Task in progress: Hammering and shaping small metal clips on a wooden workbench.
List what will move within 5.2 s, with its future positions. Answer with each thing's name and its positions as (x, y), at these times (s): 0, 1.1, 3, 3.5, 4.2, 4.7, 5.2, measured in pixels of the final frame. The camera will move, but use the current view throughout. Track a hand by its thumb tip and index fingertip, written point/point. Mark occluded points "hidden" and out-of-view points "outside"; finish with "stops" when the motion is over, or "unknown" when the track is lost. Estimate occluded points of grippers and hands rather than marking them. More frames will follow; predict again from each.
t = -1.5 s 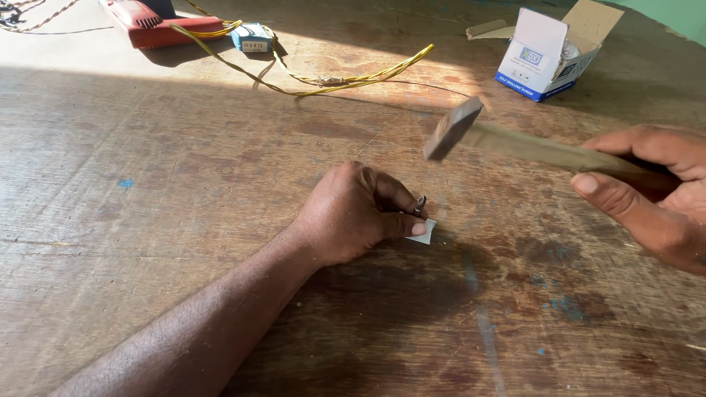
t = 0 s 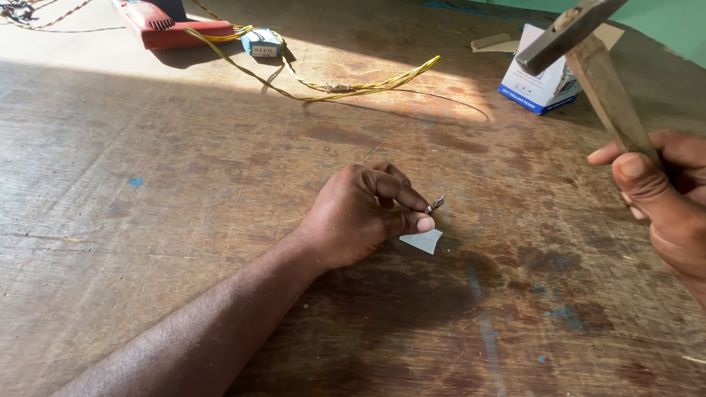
wooden-handled hammer: (601, 86) (584, 112) hidden (553, 149) (541, 142) (631, 97) (528, 161)
small dark metal punch bit: (432, 207) (429, 215) hidden (425, 219) (415, 215) (418, 219) (413, 218)
left hand: (431, 227)/(426, 215) (427, 236)/(423, 223) (438, 240)/(432, 216) (433, 238)/(427, 230) (424, 236)/(418, 226) (425, 242)/(422, 227) (421, 240)/(414, 228)

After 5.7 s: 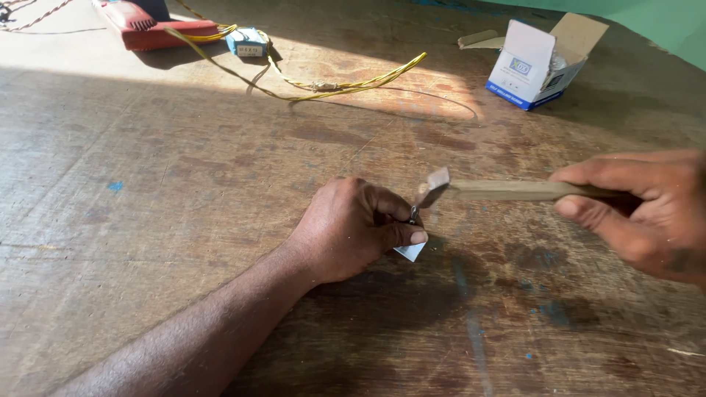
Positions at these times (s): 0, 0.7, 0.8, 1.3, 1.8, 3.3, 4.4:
wooden-handled hammer: (510, 191) (506, 183) (536, 160) (515, 173) (493, 185) (419, 209) (521, 122)
small dark metal punch bit: (413, 217) (412, 223) (414, 226) (411, 225) (393, 243) (336, 244) (362, 232)
left hand: (422, 239)/(412, 233) (424, 243)/(414, 236) (426, 247)/(415, 243) (423, 246)/(413, 240) (405, 263)/(397, 259) (352, 266)/(344, 258) (373, 254)/(369, 243)
right hand: (560, 203)/(552, 192) (560, 207)/(549, 205) (580, 191)/(563, 180) (570, 199)/(561, 187) (543, 219)/(528, 207) (503, 222)/(497, 229) (587, 175)/(560, 178)

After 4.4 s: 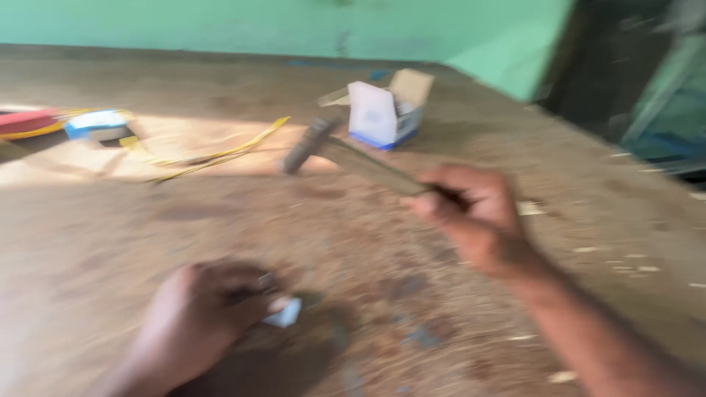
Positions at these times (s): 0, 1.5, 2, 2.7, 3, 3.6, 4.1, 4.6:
wooden-handled hammer: (366, 165) (448, 113) (376, 216) (375, 215) (373, 223) (409, 161) (384, 187) (364, 245)
small dark metal punch bit: (267, 285) (298, 272) (298, 277) (299, 273) (296, 274) (295, 272) (293, 275) hidden
left hand: (280, 305)/(277, 294) (310, 292)/(302, 284) (314, 295)/(302, 291) (314, 292)/(300, 286) stops
right hand: (421, 201)/(409, 204) (454, 189)/(441, 199) (431, 227)/(428, 230) (429, 215)/(422, 218) (429, 210)/(424, 220) (438, 208)/(432, 222) (439, 200)/(432, 210) (422, 230)/(421, 235)

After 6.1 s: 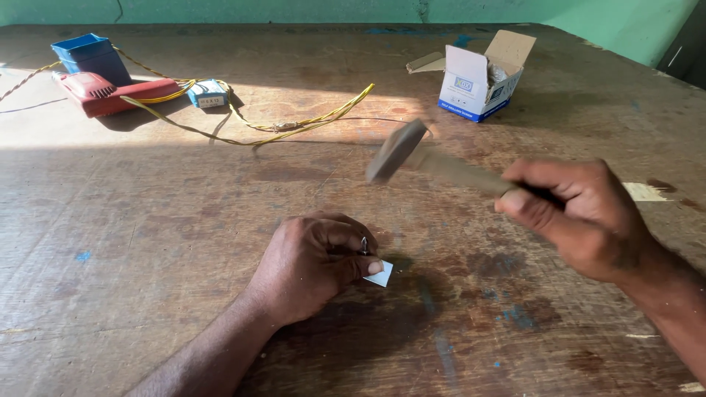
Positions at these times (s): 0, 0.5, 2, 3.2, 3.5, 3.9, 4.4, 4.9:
wooden-handled hammer: (461, 172) (458, 190) hidden (487, 173) (476, 171) (469, 188) (508, 139) (485, 147)
small dark metal punch bit: (365, 247) (370, 244) hidden (375, 237) (378, 238) (381, 234) (384, 236) (381, 220)
right hand: (508, 208)/(507, 222) (508, 213)/(504, 218) (514, 206)/(514, 196) (509, 202)/(517, 199) (514, 204)/(503, 201) (528, 198)/(517, 204) (534, 192)/(517, 190) (532, 180)/(524, 182)

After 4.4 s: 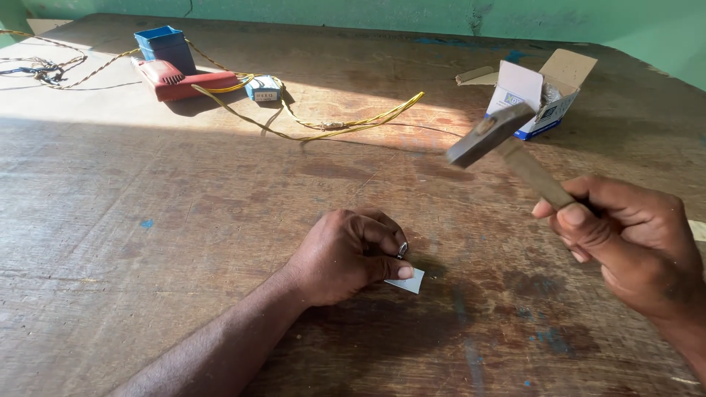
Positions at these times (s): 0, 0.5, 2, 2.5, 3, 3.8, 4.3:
wooden-handled hammer: (529, 172) (507, 177) hidden hidden outside outside outside
small dark metal punch bit: (403, 251) (401, 236) (353, 277) stops
small silver metal clip: (407, 280) (407, 280) outside outside outside outside outside
left hand: (411, 274)/(397, 267) (413, 257)/(404, 249) outside outside outside outside outside

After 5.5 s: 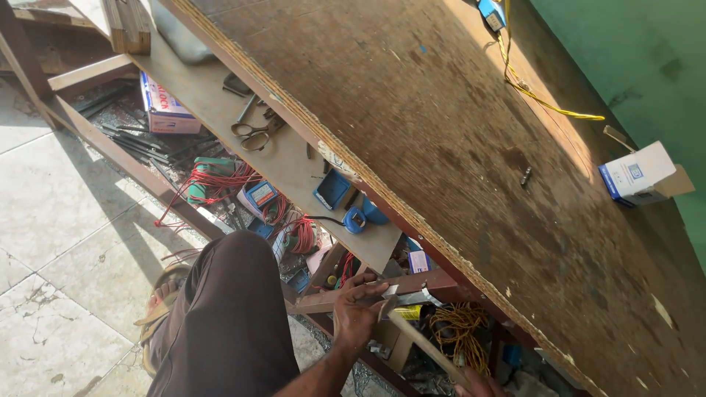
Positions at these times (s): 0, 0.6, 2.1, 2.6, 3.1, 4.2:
wooden-handled hammer: (425, 345) (411, 354) hidden hidden hidden (548, 367)
small silver metal clip: (390, 290) (393, 290) (388, 293) (458, 343) (534, 291) (538, 300)
left hand: (391, 305)/(386, 287) (394, 301)/(387, 285) (391, 305)/(388, 297) (453, 351)/(458, 331) (531, 285)/(530, 278) (528, 285)/(533, 285)

